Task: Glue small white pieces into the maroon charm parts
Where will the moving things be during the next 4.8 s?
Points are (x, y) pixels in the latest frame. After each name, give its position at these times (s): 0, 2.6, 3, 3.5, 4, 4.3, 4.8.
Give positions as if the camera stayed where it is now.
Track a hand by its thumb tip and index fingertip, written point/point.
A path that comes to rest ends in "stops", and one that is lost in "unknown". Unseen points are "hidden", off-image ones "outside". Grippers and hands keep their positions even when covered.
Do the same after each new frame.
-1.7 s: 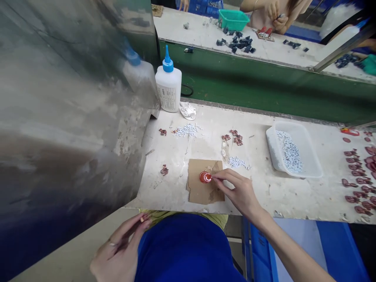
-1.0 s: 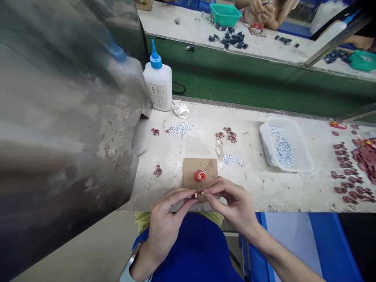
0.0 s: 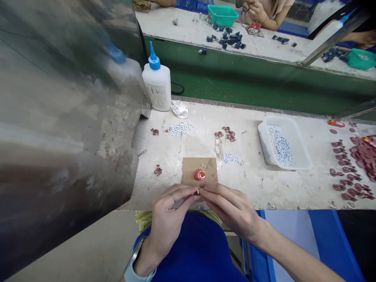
maroon charm part: (197, 192) (218, 123) stops
maroon charm part: hidden (153, 211) (183, 195) (181, 193) (191, 192) stops
small white piece: hidden (228, 173) (209, 175) (203, 175) (204, 189) (199, 191) hidden
left hand: (198, 195)/(201, 191) (156, 217)/(149, 211) (185, 196)/(188, 192) (186, 197)/(187, 187) (193, 196)/(198, 187) (193, 200)/(201, 188) (193, 199)/(200, 191)
right hand: (210, 200)/(196, 193) (229, 173)/(228, 174) (211, 176)/(209, 176) (210, 176)/(204, 177) (208, 191)/(205, 191) (203, 194)/(199, 194) (204, 198)/(194, 195)

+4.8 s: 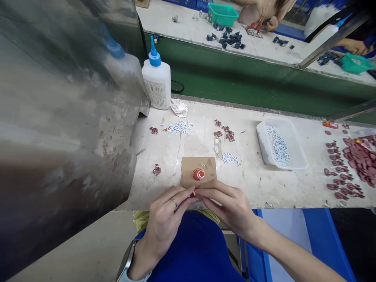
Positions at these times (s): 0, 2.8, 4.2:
maroon charm part: (193, 193) (227, 120) (227, 120)
maroon charm part: hidden (166, 202) (182, 190)
small white piece: hidden (235, 174) (203, 173)
left hand: (193, 199)/(200, 191) (168, 206)/(170, 201) (184, 193)/(185, 187)
right hand: (204, 198)/(194, 195) (239, 177)/(235, 176) (210, 176)/(202, 176)

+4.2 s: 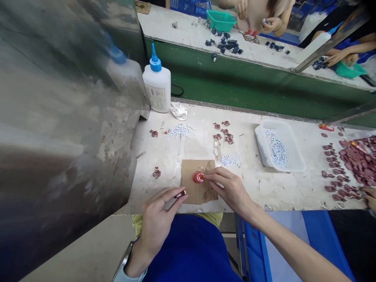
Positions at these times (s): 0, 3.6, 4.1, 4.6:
maroon charm part: (182, 193) (213, 121) stops
small white piece: hidden (237, 169) (217, 177) (203, 178)
right hand: (209, 179)/(202, 179) (241, 173)/(236, 173) (218, 178)/(217, 179) (210, 179)/(204, 180)

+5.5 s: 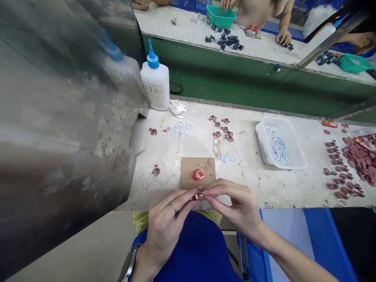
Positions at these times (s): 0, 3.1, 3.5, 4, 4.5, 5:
maroon charm part: (195, 197) (234, 114) stops
maroon charm part: hidden hidden (152, 222) (178, 197) (181, 193) (181, 193)
right hand: (206, 198)/(202, 197) (229, 172)/(223, 170) (223, 168)/(222, 168) (224, 167)/(224, 167) (226, 165)/(225, 167) (220, 172)/(217, 173)

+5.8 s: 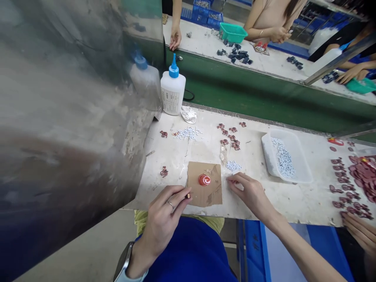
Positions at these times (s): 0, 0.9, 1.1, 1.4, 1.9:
maroon charm part: (188, 196) (192, 192) (198, 194) (202, 194) (202, 195)
small white piece: (227, 179) (212, 179) (211, 189) (206, 192) hidden
left hand: (186, 199)/(195, 189) (193, 195)/(196, 190) (200, 197)/(203, 192) (203, 199)/(207, 193) (202, 199)/(208, 196)
right hand: (229, 180)/(226, 182) (216, 181)/(213, 182) (215, 190)/(213, 191) (210, 195)/(208, 196) (214, 203)/(204, 197)

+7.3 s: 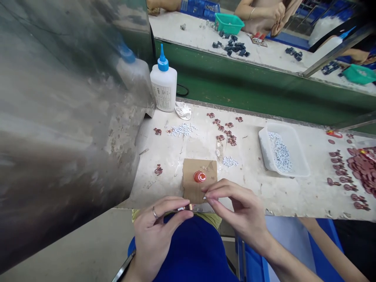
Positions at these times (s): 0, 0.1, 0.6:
small white piece: (205, 197) (202, 203) (197, 206)
right hand: (210, 200)/(206, 200) (207, 205)/(204, 206) (204, 210)/(198, 210)

